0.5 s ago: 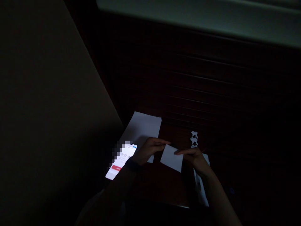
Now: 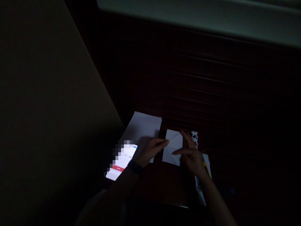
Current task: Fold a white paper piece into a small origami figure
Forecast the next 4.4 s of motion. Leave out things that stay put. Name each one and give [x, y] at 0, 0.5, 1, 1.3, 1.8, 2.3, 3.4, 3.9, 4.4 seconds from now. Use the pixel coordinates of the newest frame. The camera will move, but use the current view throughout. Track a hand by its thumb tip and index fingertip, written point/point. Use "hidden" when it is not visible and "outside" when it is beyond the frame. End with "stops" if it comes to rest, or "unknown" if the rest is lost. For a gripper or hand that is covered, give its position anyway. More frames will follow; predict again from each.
small white folding paper: [173, 148] [173, 151] [173, 153] [174, 155] [177, 144] [170, 147] [171, 156] stops
right hand: [182, 150]/[176, 153] [179, 149]/[177, 150] [180, 152]/[177, 148] [180, 154]/[177, 149] [185, 147]/[181, 143] [181, 147]/[182, 136] [179, 147]/[178, 148] stops

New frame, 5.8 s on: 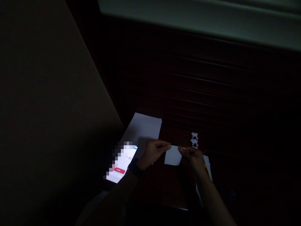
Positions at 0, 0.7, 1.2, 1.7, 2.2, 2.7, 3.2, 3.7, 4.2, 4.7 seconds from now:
right hand: [181, 149]/[182, 154] [183, 152]/[187, 152] [182, 150]/[182, 151] [182, 149]/[181, 150] [181, 149]/[180, 152] [182, 149]/[180, 150] [181, 148]/[180, 150] [181, 148]/[179, 150] [180, 148]/[178, 149] [179, 150]/[177, 153]

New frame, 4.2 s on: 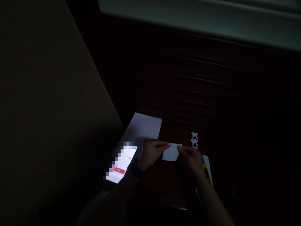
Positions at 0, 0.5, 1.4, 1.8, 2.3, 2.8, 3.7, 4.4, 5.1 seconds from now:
small white folding paper: [171, 152] [171, 154] [171, 153] [166, 169] [159, 153] [166, 165] [167, 155] [175, 164] [179, 157]
left hand: [170, 145]/[170, 144] [169, 145]/[168, 143] [167, 145]/[167, 142] [172, 153]/[171, 156] [163, 142]/[162, 146] [171, 151]/[171, 152] [167, 143]/[167, 147] [173, 156]/[174, 157] [173, 150]/[175, 145]
right hand: [180, 148]/[178, 149] [179, 150]/[177, 154] [178, 151]/[176, 155] [171, 161]/[172, 166] [181, 157]/[180, 162] [175, 155]/[172, 158] [177, 150]/[175, 152] [180, 150]/[179, 156] [187, 145]/[183, 147]

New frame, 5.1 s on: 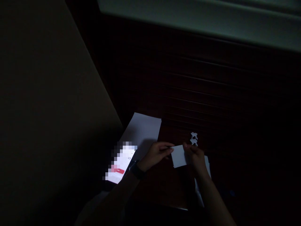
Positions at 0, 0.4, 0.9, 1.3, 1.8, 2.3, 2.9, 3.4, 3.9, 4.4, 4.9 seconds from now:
small white folding paper: [179, 156] [175, 148] [175, 150] [177, 148] [177, 148] [176, 152] [173, 152] [173, 154] [174, 149] [174, 151] [178, 154]
left hand: [172, 149]/[175, 145] [165, 143]/[168, 141] [167, 144]/[169, 143] [172, 155]/[173, 143] [173, 155]/[173, 142] [170, 144]/[173, 142] [164, 138]/[167, 142] [170, 152]/[172, 143] [171, 149]/[169, 153] [169, 155]/[173, 148] [170, 152]/[172, 151]
right hand: [186, 145]/[183, 147] [184, 158]/[184, 139] [182, 158]/[182, 143] [185, 154]/[184, 140] [184, 153]/[183, 140] [182, 156]/[182, 140] [184, 151]/[181, 144] [179, 153]/[178, 147] [178, 152]/[178, 156] [179, 157]/[175, 149] [182, 152]/[178, 149]

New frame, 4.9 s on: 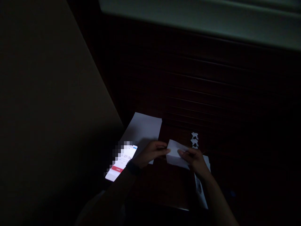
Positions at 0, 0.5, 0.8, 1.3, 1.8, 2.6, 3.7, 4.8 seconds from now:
small white folding paper: [177, 154] [179, 156] [175, 152] [168, 154] [170, 159] [175, 156] [177, 158] [177, 160]
left hand: [170, 152]/[172, 151] [168, 154]/[175, 152] [166, 145]/[170, 139] [166, 147]/[167, 147] [168, 150]/[167, 149] [168, 148]/[169, 146] [167, 152]/[172, 151] [171, 149]/[171, 150]
right hand: [182, 152]/[178, 149] [184, 159]/[178, 161] [183, 155]/[176, 153] [180, 155]/[173, 152] [177, 158]/[175, 143] [179, 152]/[178, 155] [184, 158]/[180, 157] [179, 154]/[176, 144]

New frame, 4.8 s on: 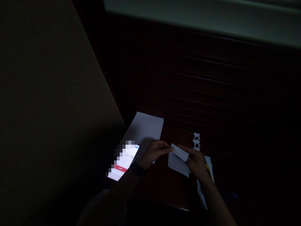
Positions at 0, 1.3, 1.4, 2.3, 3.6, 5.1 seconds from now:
small white folding paper: [179, 160] [177, 159] [178, 159] [177, 156] [172, 162] [175, 163]

